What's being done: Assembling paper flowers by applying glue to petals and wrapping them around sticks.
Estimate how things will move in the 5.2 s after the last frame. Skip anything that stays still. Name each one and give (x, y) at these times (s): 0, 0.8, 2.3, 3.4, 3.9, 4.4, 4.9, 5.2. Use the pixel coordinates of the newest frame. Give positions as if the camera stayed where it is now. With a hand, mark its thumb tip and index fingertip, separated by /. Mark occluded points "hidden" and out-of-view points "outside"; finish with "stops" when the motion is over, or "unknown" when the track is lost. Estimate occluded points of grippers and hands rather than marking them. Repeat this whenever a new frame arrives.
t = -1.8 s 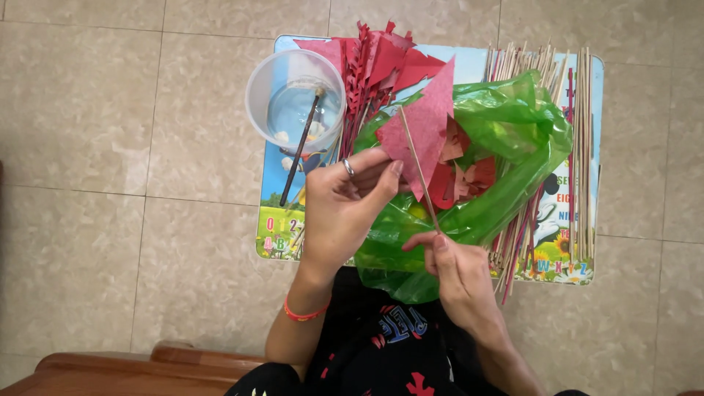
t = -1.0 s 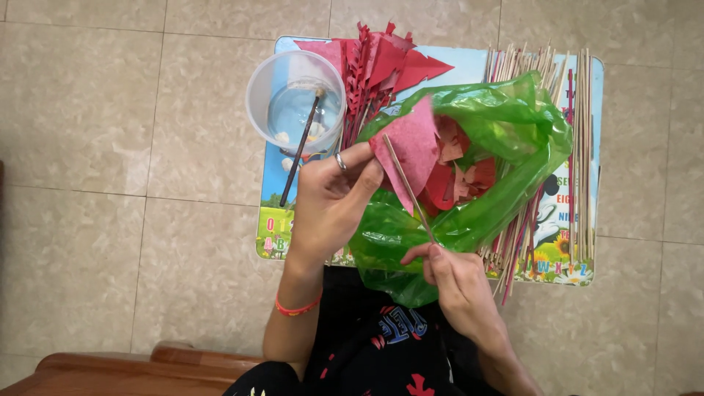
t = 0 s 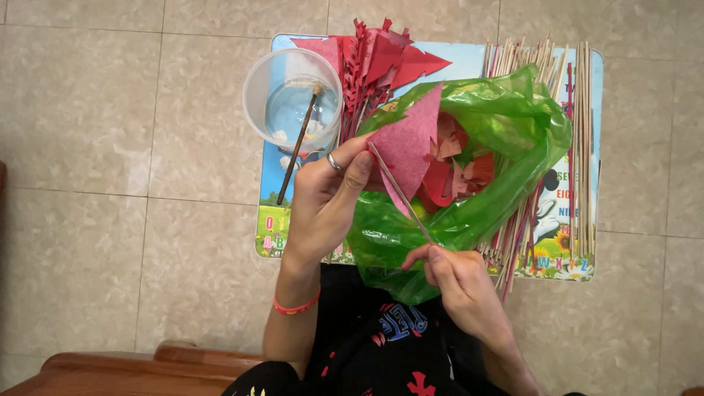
red triangular paper petal: (407, 148) (426, 161) (426, 152) (413, 86) (359, 40) hidden hidden hidden
thin wooden stick: (418, 222) (428, 243) (423, 240) (395, 217) (344, 144) hidden hidden hidden
left hand: (365, 158)/(386, 135) (398, 159)/(404, 156) (407, 177)/(408, 165) (382, 256)/(388, 253) (345, 161)/(345, 158) (329, 194)/(323, 169) (363, 234)/(371, 215) (372, 237)/(385, 221)
right hand: (433, 248)/(413, 266) (419, 216)/(417, 198) (415, 207)/(413, 210) (453, 183)/(407, 176) (402, 234)/(396, 218) (554, 229)/(524, 223) (523, 214)/(536, 214) (525, 213)/(532, 213)

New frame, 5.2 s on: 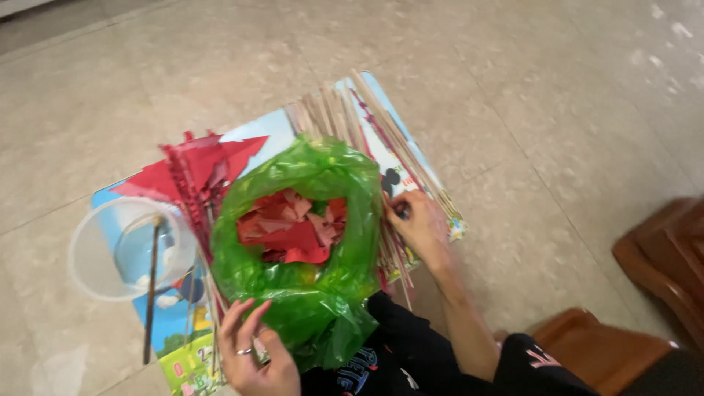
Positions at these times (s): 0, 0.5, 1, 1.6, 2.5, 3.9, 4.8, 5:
red-dyed bamboo stick: hidden (393, 232) (396, 204) (196, 272) (212, 265) hidden hidden hidden
left hand: (261, 325)/(261, 304) (259, 323)/(263, 304) (255, 332)/(260, 310) (249, 312)/(255, 303) (234, 316)/(238, 292) (332, 295)/(341, 281) (322, 307)/(331, 298) (322, 308)/(331, 300)
right hand: (388, 210)/(394, 206) (387, 205)/(391, 192) (402, 203)/(393, 197) (281, 315)/(270, 306) (292, 219)/(283, 199) (407, 134)/(402, 141) (365, 152)/(371, 147) (366, 153)/(372, 147)

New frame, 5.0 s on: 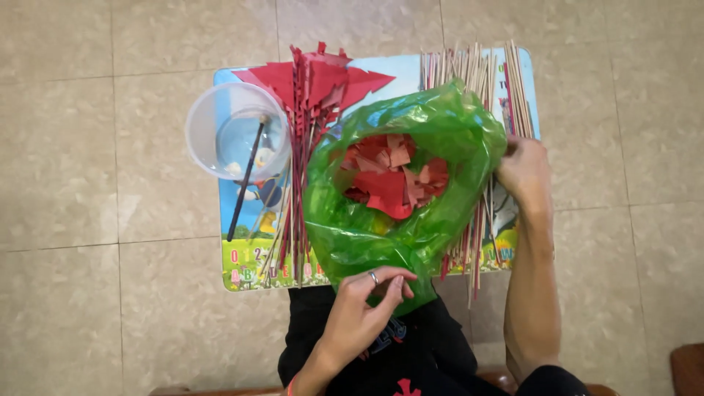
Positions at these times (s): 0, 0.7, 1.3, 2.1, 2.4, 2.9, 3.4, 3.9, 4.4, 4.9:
red-dyed bamboo stick: hidden (564, 46) (539, 160) (546, 196) (549, 199) (546, 200) (532, 219) (529, 209) (538, 213) (498, 235)
fringed red paper strip: hidden hidden hidden hidden hidden hidden hidden (391, 189) (409, 182) (401, 186)
left hand: (401, 280)/(410, 276) (398, 280)/(408, 276) (371, 269)/(380, 261) (387, 168)/(386, 145) (389, 167)/(386, 148) (386, 177)/(382, 164) (371, 165)/(375, 155) (415, 195)/(393, 185) (413, 191)/(406, 186) (392, 204)/(393, 182)
right hand: (488, 147)/(495, 143) (559, 67)/(561, 68) (535, 141)/(531, 122) (576, 154)/(478, 173) (573, 154)/(476, 173) (563, 153)/(473, 173) (465, 159)/(451, 156) (472, 156)/(455, 154) (478, 153)/(460, 155) (412, 191)/(413, 146)

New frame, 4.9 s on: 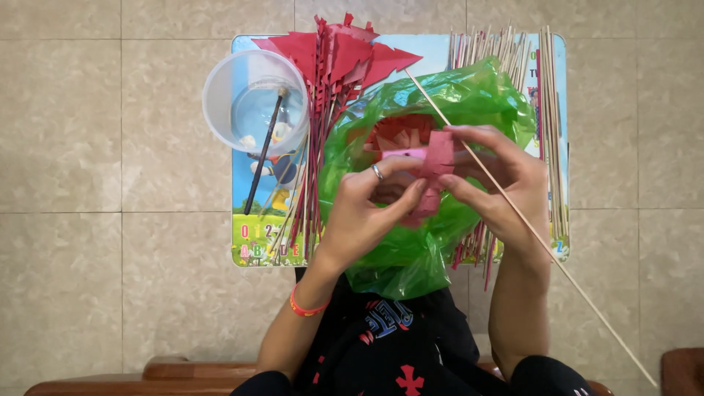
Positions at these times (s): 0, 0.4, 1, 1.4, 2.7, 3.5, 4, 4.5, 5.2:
red-dyed bamboo stick: (530, 228) (529, 217) (545, 214) (532, 186) (367, 141) (355, 169) (366, 215) (344, 222) (340, 194)
fringed red paper strip: (433, 171) (433, 177) (445, 167) (441, 159) (287, 242) (295, 241) (303, 196) (300, 181) (322, 181)
left hand: (422, 188)/(425, 166) (421, 189)/(424, 170) (431, 200)/(437, 182) (421, 209)/(418, 181) (283, 243)/(284, 233) (289, 237)/(290, 230) (292, 190)/(298, 181) (288, 168)/(304, 157) (311, 187)/(318, 178)
right hand: (444, 177)/(450, 130) (450, 166)/(458, 122) (467, 144)/(490, 97) (461, 138)/(486, 86) (277, 126)/(290, 138) (281, 138)/(289, 134) (303, 173)/(306, 165) (309, 204)/(308, 171) (321, 198)/(324, 182)

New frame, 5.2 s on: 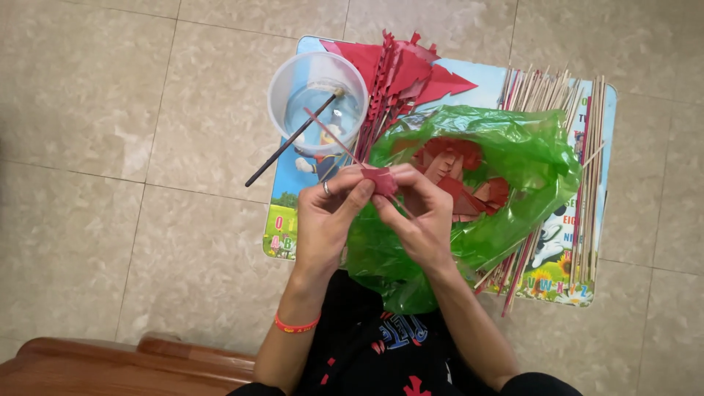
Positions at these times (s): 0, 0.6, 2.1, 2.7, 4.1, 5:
red-dyed bamboo stick: (394, 198) (385, 199) (412, 216) (418, 225) (399, 248) (406, 250)
fringed red paper strip: (380, 183) (370, 197) (449, 180) (464, 184) (443, 194) (446, 206)
left hand: (369, 186)/(377, 179) (337, 177)/(360, 173) (403, 247)/(403, 216) (415, 248)/(419, 216) (424, 196)/(409, 187) (423, 209)/(421, 195)
right hand: (374, 199)/(380, 184) (373, 213)/(374, 194) (455, 197)/(441, 189) (454, 194)/(447, 196) (431, 195)/(432, 184) (432, 197)/(440, 187)

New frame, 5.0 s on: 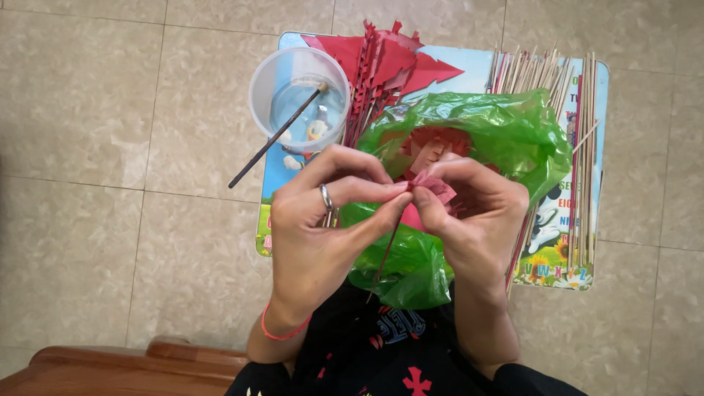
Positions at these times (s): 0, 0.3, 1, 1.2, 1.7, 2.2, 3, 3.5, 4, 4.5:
red-dyed bamboo stick: (391, 242) (391, 243) (392, 242) (389, 242) (384, 236) (386, 246) (393, 251) (406, 262) (404, 250) (396, 241)
fringed red paper strip: (429, 196) (432, 199) (427, 199) (423, 199) (419, 189) (417, 188) (417, 185) (419, 182) (425, 173) (424, 166)
left hand: (403, 200)/(398, 185) (398, 204)/(402, 182) (401, 198)/(404, 172) (399, 191)/(398, 162) (396, 179)/(382, 148) (392, 182)/(378, 143) (381, 177)/(376, 145) (402, 265)/(419, 259) (401, 266)/(410, 266) (395, 257)/(396, 252)
right hand: (417, 187)/(424, 177) (418, 190)/(426, 180) (418, 193)/(422, 184) (417, 197)/(419, 179) (396, 205)/(414, 172) (398, 201)/(408, 181) (397, 195)/(403, 176) (404, 198)/(406, 190) (411, 191)/(412, 179) (414, 183)/(414, 177)

